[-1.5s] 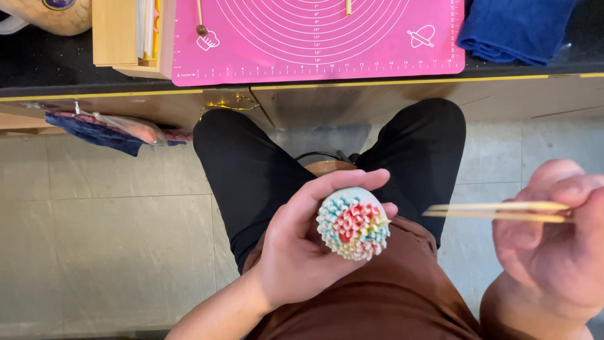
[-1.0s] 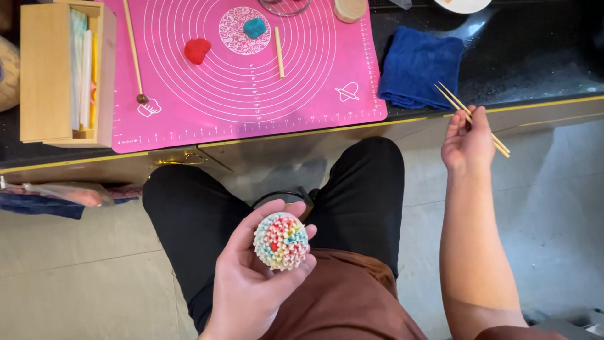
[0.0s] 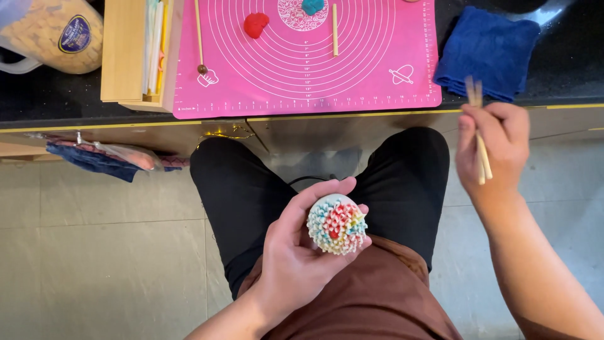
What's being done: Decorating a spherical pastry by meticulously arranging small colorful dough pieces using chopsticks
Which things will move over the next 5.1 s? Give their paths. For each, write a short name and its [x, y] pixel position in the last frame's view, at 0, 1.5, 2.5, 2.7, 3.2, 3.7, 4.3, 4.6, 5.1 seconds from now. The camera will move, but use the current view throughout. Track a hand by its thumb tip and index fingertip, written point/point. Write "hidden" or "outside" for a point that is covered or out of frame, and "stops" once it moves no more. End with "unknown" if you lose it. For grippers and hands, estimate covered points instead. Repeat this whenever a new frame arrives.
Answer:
round pastry with colorful petals: [336, 224] [318, 237] [318, 238] [318, 237] [319, 238] [307, 216] [316, 210] [325, 220] [327, 228]
pair of pointed wooden chopsticks: [479, 132] [417, 262] [410, 279] [410, 279] [408, 277] [458, 184] [451, 54] [442, 57] [445, 55]
left hand: [366, 246]/[342, 188] [345, 245]/[316, 194] [344, 248]/[315, 197] [344, 248]/[315, 195] [345, 248]/[316, 195] [339, 243]/[313, 183] [342, 231]/[318, 176] [343, 237]/[320, 178] [338, 258]/[325, 186]
right hand: [467, 116]/[467, 105] [385, 242]/[364, 215] [378, 260]/[360, 224] [379, 260]/[361, 226] [381, 261]/[360, 229] [482, 168]/[428, 133] [422, 37]/[415, 50] [411, 45]/[412, 70] [417, 47]/[416, 65]

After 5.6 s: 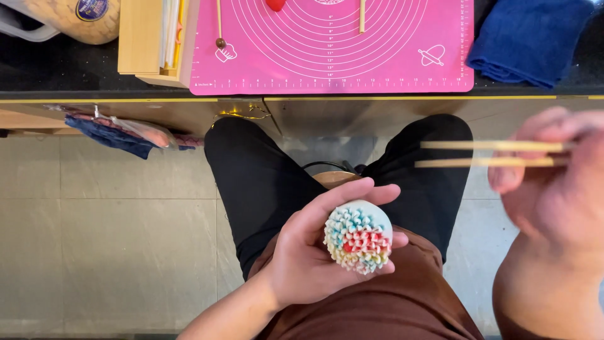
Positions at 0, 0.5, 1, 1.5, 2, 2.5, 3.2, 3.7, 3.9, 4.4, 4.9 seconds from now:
round pastry with colorful petals: [359, 236] [373, 258] [370, 258] [368, 259] [368, 262] [345, 244] [360, 255] [367, 258] stops
pair of pointed wooden chopsticks: [528, 154] [517, 247] [506, 247] [504, 245] [505, 242] [517, 270] [545, 266] [515, 251] [511, 249] [508, 245] [505, 241]
left hand: [385, 275]/[371, 186] [396, 301]/[391, 205] [394, 303]/[390, 207] [391, 302]/[386, 206] [391, 305]/[387, 223] [381, 279]/[361, 204] [392, 282]/[375, 214] [396, 282]/[382, 216] stops
right hand: [596, 142]/[557, 139] outside/[542, 236] [594, 233]/[522, 234] [582, 229]/[513, 234] [575, 228]/[510, 232] [558, 254]/[507, 266] outside/[576, 246] [573, 231]/[534, 233] [565, 225]/[525, 235] [551, 224]/[519, 233] [544, 221]/[513, 229]

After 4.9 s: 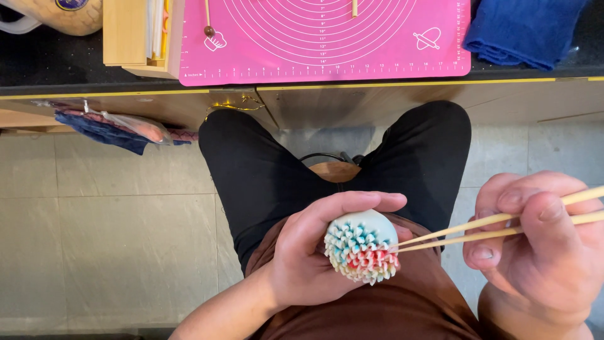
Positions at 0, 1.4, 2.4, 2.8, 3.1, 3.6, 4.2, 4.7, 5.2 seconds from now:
round pastry with colorful petals: [361, 246] [363, 253] [365, 253] [363, 249] [362, 244] [357, 231] [356, 229] stops
pair of pointed wooden chopsticks: [503, 226] [505, 221] [508, 229] [508, 231] [513, 229] [519, 242] [474, 270] [471, 269] [467, 270]
left hand: [389, 270]/[375, 202] [392, 274]/[378, 208] [392, 276]/[382, 208] [391, 269]/[381, 204] [389, 264]/[376, 198] [381, 241]/[364, 189] [380, 233]/[358, 184] stops
right hand: [543, 204]/[512, 213] [531, 195]/[504, 207] [541, 203]/[509, 216] [556, 206]/[522, 216] [571, 206]/[536, 209] [490, 221]/[459, 195] [423, 257]/[401, 210] [414, 260]/[406, 212] [410, 259]/[402, 211]

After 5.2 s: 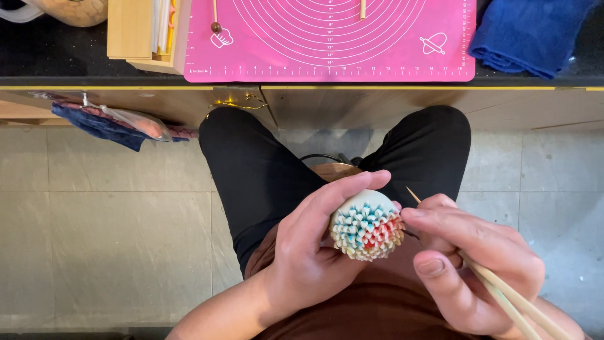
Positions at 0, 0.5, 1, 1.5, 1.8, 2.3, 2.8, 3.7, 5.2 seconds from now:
round pastry with colorful petals: [367, 225] [369, 225] [370, 226] [369, 224] [368, 225] [355, 214] [354, 216] [341, 189] [352, 212]
pair of pointed wooden chopsticks: [479, 272] [480, 272] [480, 271] [477, 270] [476, 270] [522, 233] [517, 163] [487, 26] [533, 174]
left hand: [390, 233]/[372, 182] [392, 234]/[375, 183] [392, 231]/[375, 181] [391, 233]/[375, 181] [391, 232]/[375, 180] [385, 247]/[368, 170] [387, 255]/[373, 170] [361, 210]/[340, 155] [376, 251]/[359, 160]
right hand: [422, 260]/[413, 212] [423, 261]/[415, 213] [424, 258]/[413, 210] [420, 258]/[409, 210] [419, 259]/[410, 212] [560, 237]/[479, 191] [538, 147]/[480, 127] [451, 22]/[456, 38] [598, 162]/[557, 164]

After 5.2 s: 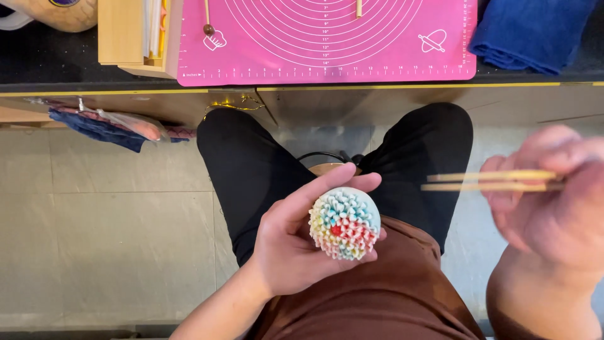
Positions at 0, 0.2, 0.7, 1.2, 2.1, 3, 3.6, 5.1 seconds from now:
round pastry with colorful petals: [344, 223] [363, 243] [372, 255] [366, 255] [364, 260] [357, 245] [358, 247] [351, 237]
pair of pointed wooden chopsticks: [533, 180] [522, 245] [514, 266] [508, 263] [516, 262] [512, 269] [523, 250] outside
left hand: [370, 263]/[351, 170] [385, 288]/[376, 186] [397, 302]/[386, 196] [390, 306]/[384, 197] [392, 286]/[377, 204] [386, 274]/[361, 193] [389, 271]/[363, 195] [388, 254]/[354, 187]
right hand: [602, 169]/[559, 170] outside/[549, 238] [603, 284]/[534, 263] [586, 281]/[520, 257] [584, 245]/[524, 250] [460, 259]/[449, 265] [595, 232]/[531, 243] outside/[575, 17]

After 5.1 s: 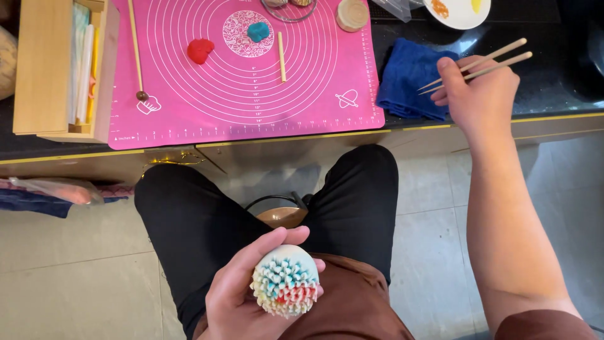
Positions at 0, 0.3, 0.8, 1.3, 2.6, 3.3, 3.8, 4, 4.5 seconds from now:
round pastry with colorful petals: [285, 280] [285, 277] [283, 280] [280, 274] [291, 299] [288, 299] [288, 303] stops
pair of pointed wooden chopsticks: [474, 69] [458, 67] [407, 88] [430, 172] [404, 263] [399, 265] [400, 269] [402, 271] [406, 272]
left hand: [322, 291]/[283, 232] [320, 288]/[284, 229] [315, 293]/[280, 234] [314, 294]/[279, 228] [325, 320]/[291, 244] [323, 324]/[288, 244] [324, 329]/[292, 248] stops
right hand: [444, 59]/[440, 79] [429, 61]/[425, 76] [379, 82]/[375, 98] [448, 144]/[431, 163] [424, 239]/[393, 255] [419, 240]/[391, 257] [417, 245]/[393, 263] [421, 246]/[397, 264] [420, 247]/[402, 265]

